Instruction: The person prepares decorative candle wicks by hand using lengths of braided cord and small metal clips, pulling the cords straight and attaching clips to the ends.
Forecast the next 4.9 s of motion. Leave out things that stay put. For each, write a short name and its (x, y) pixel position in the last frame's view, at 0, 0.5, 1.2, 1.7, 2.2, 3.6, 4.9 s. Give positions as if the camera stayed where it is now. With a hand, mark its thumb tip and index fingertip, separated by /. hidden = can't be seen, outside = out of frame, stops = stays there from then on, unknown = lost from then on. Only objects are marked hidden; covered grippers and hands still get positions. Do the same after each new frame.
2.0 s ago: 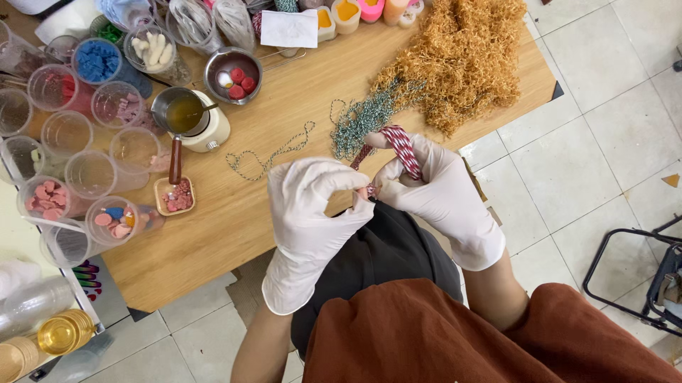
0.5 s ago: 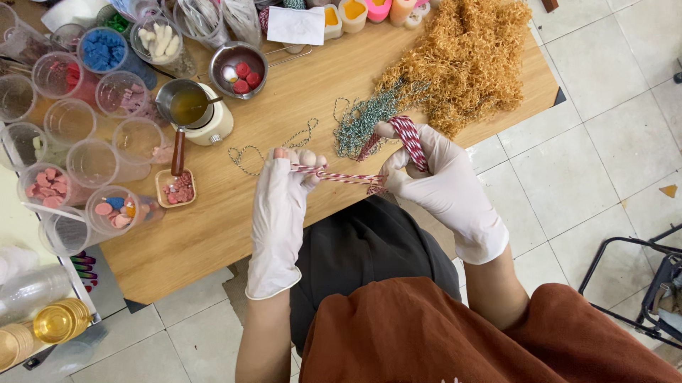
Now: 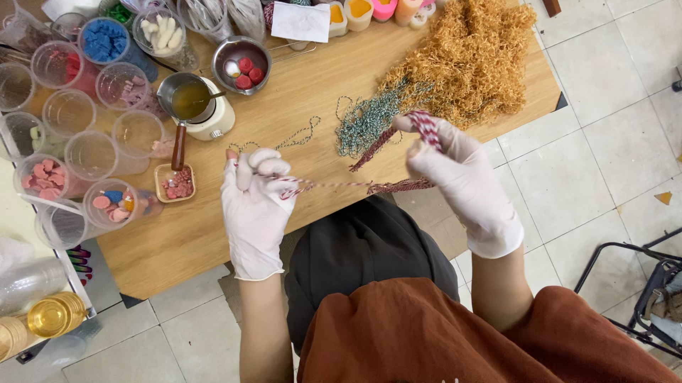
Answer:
red and white cord bundle: (424, 128) (511, 52) (451, 85) (436, 102) (410, 111) (440, 94) (423, 103)
left hand: (227, 153)/(239, 187) (237, 200)/(264, 198) (451, 138)/(441, 54) (427, 115)/(423, 148) (362, 131)/(357, 146) (403, 113)/(395, 144) (348, 163)/(347, 184)
right hand: (409, 151)/(400, 121) (535, 59)/(503, 60) (477, 84)/(444, 101) (471, 55)/(434, 77) (448, 57)/(457, 80) (480, 21)/(480, 54) (480, 37)/(483, 53)

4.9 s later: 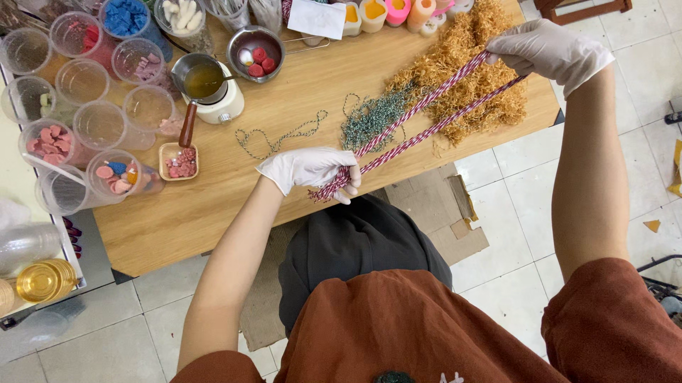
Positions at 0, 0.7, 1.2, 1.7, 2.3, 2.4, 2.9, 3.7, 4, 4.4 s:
red and white cord bundle: (432, 104) (435, 83) (452, 47) (459, 77) (458, 86) (457, 87) (445, 91) (365, 156) (356, 171) (346, 151)
left hand: (354, 158)/(352, 178) (327, 146)/(326, 162) (364, 93)/(374, 109) (400, 132)/(406, 151) (392, 145)/(401, 157) (389, 148)/(398, 161) (366, 158)/(371, 174) (285, 190)/(276, 206) (271, 192)/(263, 205) (286, 184)/(291, 192)
right hand: (490, 46)/(492, 61) (508, 34)/(509, 51) outside/(558, 10) outside outside/(611, 8) outside/(606, 7) (520, 11)/(527, 30) (456, 129)/(452, 124) (444, 150)/(441, 146) (414, 114)/(415, 114)

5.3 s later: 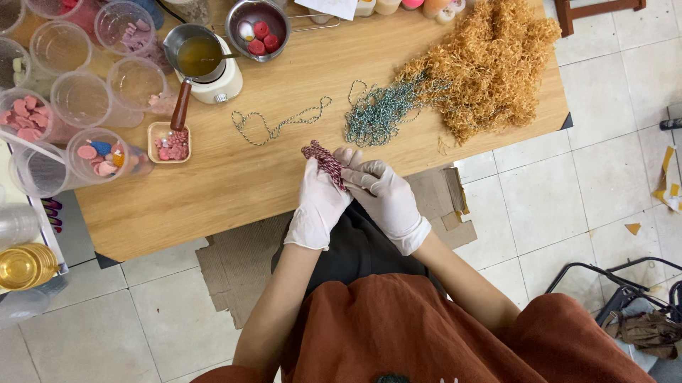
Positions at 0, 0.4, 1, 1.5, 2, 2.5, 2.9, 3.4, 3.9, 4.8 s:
red and white cord bundle: (328, 164) (363, 177) (355, 197) (353, 185) (327, 166) (319, 162) (331, 164) (329, 167) (220, 97) outside
left hand: (316, 158)/(341, 153) (352, 188)/(362, 205) (336, 196)/(339, 211) (357, 200)/(354, 223) (316, 157)/(333, 168) (321, 151)/(331, 150) (340, 174)/(341, 166) (339, 185)/(340, 173) (203, 106)/(199, 97) outside
right hand: (348, 190)/(345, 175) (382, 165)/(371, 139) (371, 205)/(366, 220) (367, 177)/(364, 181) (345, 169)/(344, 161) (332, 191)/(332, 163) (359, 174)/(360, 131) (334, 170)/(329, 164) (244, 84)/(241, 79) outside

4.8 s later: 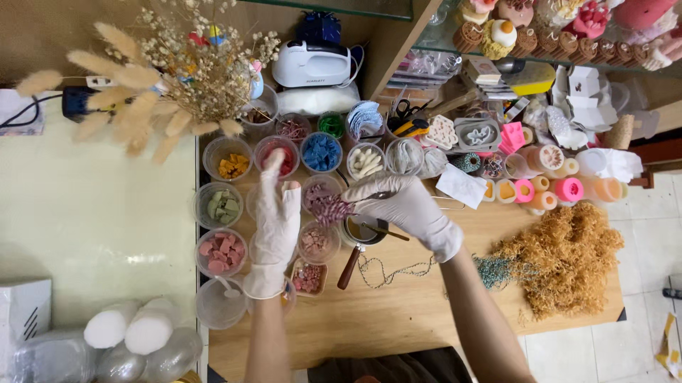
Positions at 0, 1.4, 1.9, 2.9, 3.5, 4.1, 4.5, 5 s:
red and white cord bundle: (334, 209) (333, 181) (319, 173) (322, 159) (293, 84) (283, 96) (277, 103) (277, 103)
thin metal stirring spoon: (388, 233) (388, 233) (388, 233) (388, 233) (388, 233) (388, 233) (388, 233) (397, 220)
left hand: (289, 178)/(282, 161) (326, 168)/(344, 173) (316, 180)/(322, 149) (316, 171)/(313, 134) (273, 169)/(289, 149) (259, 206)/(270, 186) (304, 237)/(312, 227) (340, 292)/(346, 290)
right hand: (361, 202)/(355, 187) (340, 184)/(341, 169) (314, 200)/(324, 179) (349, 157)/(335, 160) (302, 87)/(304, 71) (291, 96)/(279, 82) (401, 143)/(409, 131) (410, 220)/(407, 211)

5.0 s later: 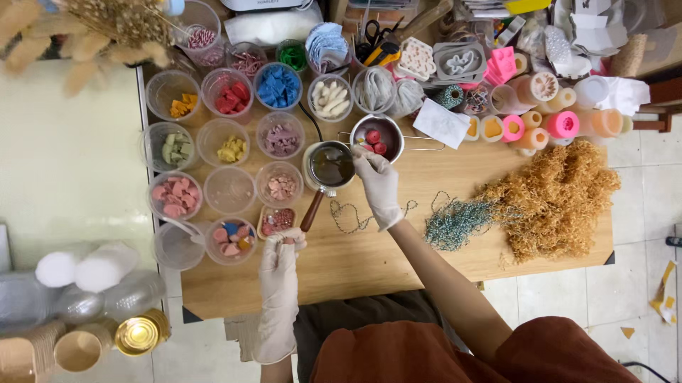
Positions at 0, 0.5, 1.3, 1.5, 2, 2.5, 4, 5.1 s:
thin metal stirring spoon: (343, 161) (339, 161) (332, 163) (322, 152) (335, 153) (336, 152) (347, 167) (333, 155)
left hand: (289, 240)/(297, 237) (308, 262)/(314, 256) (300, 258)/(304, 249) (301, 259)/(305, 250) (301, 259)/(305, 249) (301, 257)/(308, 250) (299, 219)/(289, 214) (303, 221)/(296, 218)
right hand: (357, 159)/(354, 151) (356, 156)/(348, 157) (340, 152)/(338, 155) (336, 153)/(329, 150) (347, 140)/(346, 143) (355, 138)/(350, 138) (359, 150)/(356, 151) (350, 131)/(339, 135)

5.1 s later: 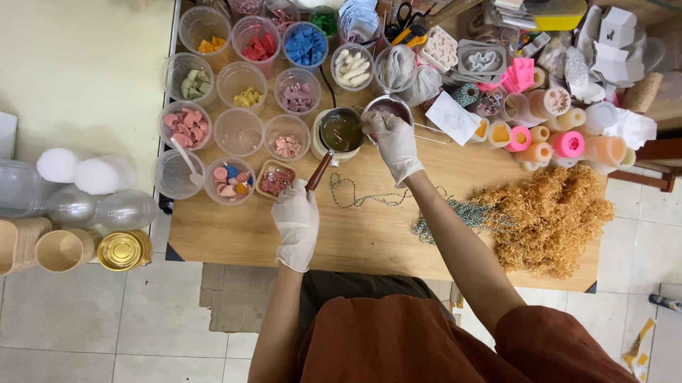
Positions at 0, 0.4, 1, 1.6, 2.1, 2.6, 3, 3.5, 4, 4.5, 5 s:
single green and white cord: (364, 197) (364, 197) (364, 197) (367, 200) (371, 194) (391, 235) (421, 253) (443, 269) (428, 287) (421, 288) (417, 294)
thin metal stirring spoon: (357, 123) (369, 131) (387, 138) stops
small wax pot with wooden handle: (341, 131) (349, 132) (369, 143) stops
tangled pile of green cords: (456, 218) (456, 218) (456, 218) (456, 218) (456, 218) (456, 218) (456, 218) (456, 218) (456, 218) (521, 270) (601, 330)
left hand: (312, 191)/(307, 186) (311, 193)/(304, 187) (306, 234)/(303, 231) (358, 194)/(356, 192) (372, 189)/(372, 185) (396, 239)/(396, 229) (390, 234)/(394, 227) (321, 180)/(326, 179) (324, 179)/(333, 171) (382, 219)/(388, 218) (404, 244)/(411, 246)
right hand: (378, 111)/(367, 114) (383, 114)/(376, 118) (476, 191)/(468, 181) (475, 301)/(467, 291) (469, 300)/(458, 292) (408, 228)/(388, 227) (431, 239)/(424, 239) (505, 331)/(495, 331) (499, 341)/(503, 343) (432, 237)/(436, 226) (459, 245)/(453, 241)

